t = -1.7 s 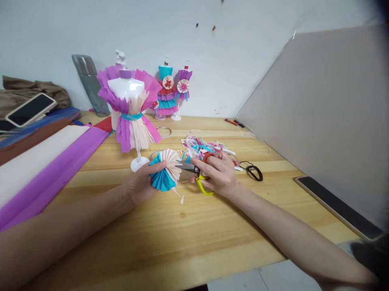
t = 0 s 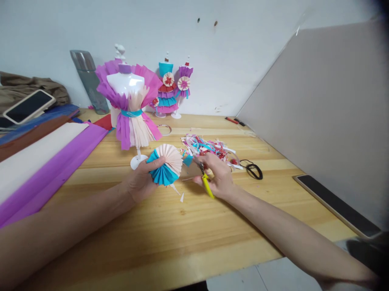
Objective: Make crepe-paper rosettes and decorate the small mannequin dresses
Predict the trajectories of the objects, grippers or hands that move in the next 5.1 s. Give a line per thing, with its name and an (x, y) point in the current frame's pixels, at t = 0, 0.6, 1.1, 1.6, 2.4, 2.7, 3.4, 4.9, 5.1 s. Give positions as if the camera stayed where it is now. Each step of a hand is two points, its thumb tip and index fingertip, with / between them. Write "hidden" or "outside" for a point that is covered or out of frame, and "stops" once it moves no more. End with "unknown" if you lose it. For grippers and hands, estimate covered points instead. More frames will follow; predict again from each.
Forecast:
blue and cream pleated paper rosette: (165, 164) (161, 162) (158, 160) (157, 160) (157, 159) (164, 161) (178, 185) (184, 174) (184, 173)
scissors with red and yellow handles: (203, 171) (191, 172) (190, 171) (190, 172) (192, 201) (186, 208) (169, 207) stops
right hand: (191, 177)/(192, 164) (186, 175)/(189, 165) (188, 171)/(188, 164) (189, 171)/(188, 166) (192, 208)/(193, 202) (188, 216)/(179, 201) (194, 162)/(184, 183) (191, 168)/(190, 170) (191, 168)/(189, 168)

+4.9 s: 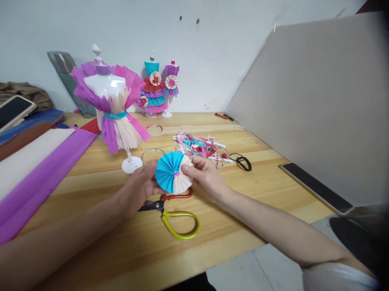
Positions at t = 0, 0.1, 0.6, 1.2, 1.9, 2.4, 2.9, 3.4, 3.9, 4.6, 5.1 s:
blue and cream pleated paper rosette: (174, 173) (174, 172) (174, 171) (168, 179) (169, 194) (122, 201) (108, 202) stops
folded purple crepe paper sheet: (50, 177) (50, 177) (50, 177) (50, 177) (50, 177) (50, 177) (50, 177) (50, 177) (50, 177) (50, 177) (29, 191)
left hand: (162, 164)/(172, 169) (171, 175)/(173, 172) (175, 183)/(171, 173) (167, 169)/(171, 161) (173, 196)/(169, 197) (132, 192)/(132, 191) (123, 165)/(113, 167) (134, 158)/(124, 162) unknown
right hand: (181, 166)/(181, 168) (181, 166)/(180, 167) (181, 165)/(182, 173) (189, 164)/(178, 158) (176, 170)/(174, 169) (170, 156)/(163, 158) (164, 153)/(160, 155) (163, 162)/(160, 165) (160, 153)/(155, 155) (155, 158)/(152, 161) (156, 161)/(151, 163)

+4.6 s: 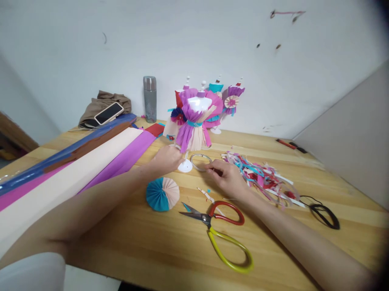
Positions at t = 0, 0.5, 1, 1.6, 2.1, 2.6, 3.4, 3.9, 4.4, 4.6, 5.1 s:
folded purple crepe paper sheet: (125, 159) (120, 165) (119, 165) (118, 164) (139, 160) stops
small red paper flower: hidden hidden hidden hidden hidden (152, 130) (184, 178) (196, 184) (192, 178) (181, 174) (185, 169)
left hand: (179, 159)/(179, 158) (136, 148)/(135, 146) unknown
right hand: (207, 169)/(202, 171) (208, 172)/(201, 173) (206, 174)/(200, 176) (205, 175)/(199, 177) (204, 176)/(199, 178) (204, 175)/(199, 178) (205, 177)/(198, 178) (197, 188)/(197, 186) (203, 197)/(205, 199) (220, 183)/(222, 187) (213, 180)/(221, 182)

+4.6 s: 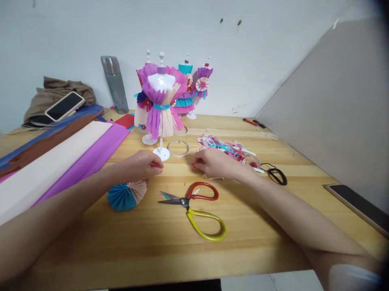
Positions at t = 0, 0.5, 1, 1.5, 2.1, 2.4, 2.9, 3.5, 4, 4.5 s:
small red paper flower: (156, 165) (159, 159) (170, 170) (171, 171) (173, 169) (174, 171) (174, 172) (173, 172) (174, 170) (173, 168)
left hand: (161, 173)/(162, 176) (163, 166)/(164, 165) (170, 174)/(175, 165) (172, 176)/(179, 160) (174, 172)/(172, 160) (174, 173)/(175, 162) (177, 179)/(182, 165) (175, 173)/(176, 162) (175, 170)/(173, 160) (175, 164)/(174, 158)
right hand: (196, 166)/(197, 170) (188, 165)/(196, 165) (173, 173)/(178, 173) (172, 174)/(177, 175) (173, 175)/(180, 174) (173, 176)/(180, 175) (176, 174)/(180, 175) (176, 170)/(177, 168) (179, 165)/(183, 167) (176, 168)/(180, 169)

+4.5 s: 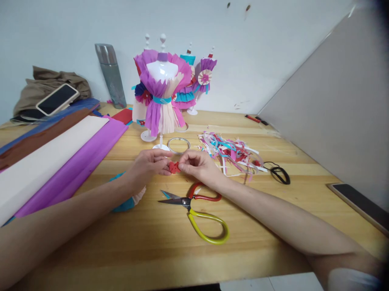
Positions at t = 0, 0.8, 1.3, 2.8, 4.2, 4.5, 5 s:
left hand: (175, 162)/(174, 156) (175, 161)/(174, 157) (178, 165)/(176, 157) (185, 175)/(176, 168) (178, 169)/(173, 172) (173, 162)/(169, 168) (176, 172)/(167, 174)

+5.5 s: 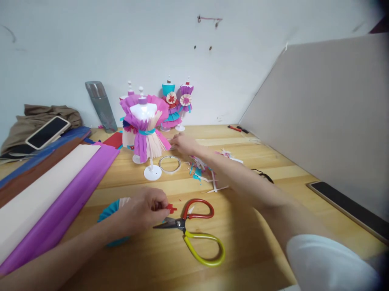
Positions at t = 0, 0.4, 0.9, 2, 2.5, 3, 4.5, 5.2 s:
small red paper flower: (170, 209) (167, 205) (166, 203) (158, 179) (161, 186) (161, 192) stops
left hand: (167, 211)/(159, 217) (164, 207)/(157, 212) (164, 207)/(158, 210) (160, 183)/(154, 188) (161, 190)/(157, 195) (158, 194)/(161, 185) (157, 193)/(164, 195) (154, 188)/(160, 189)
right hand: (176, 148)/(172, 148) (178, 144)/(173, 146) (178, 143)/(175, 147) (170, 159)/(172, 162) (168, 185)/(171, 184) (171, 186)/(172, 185) (168, 186)/(173, 185) (166, 195)/(172, 193)

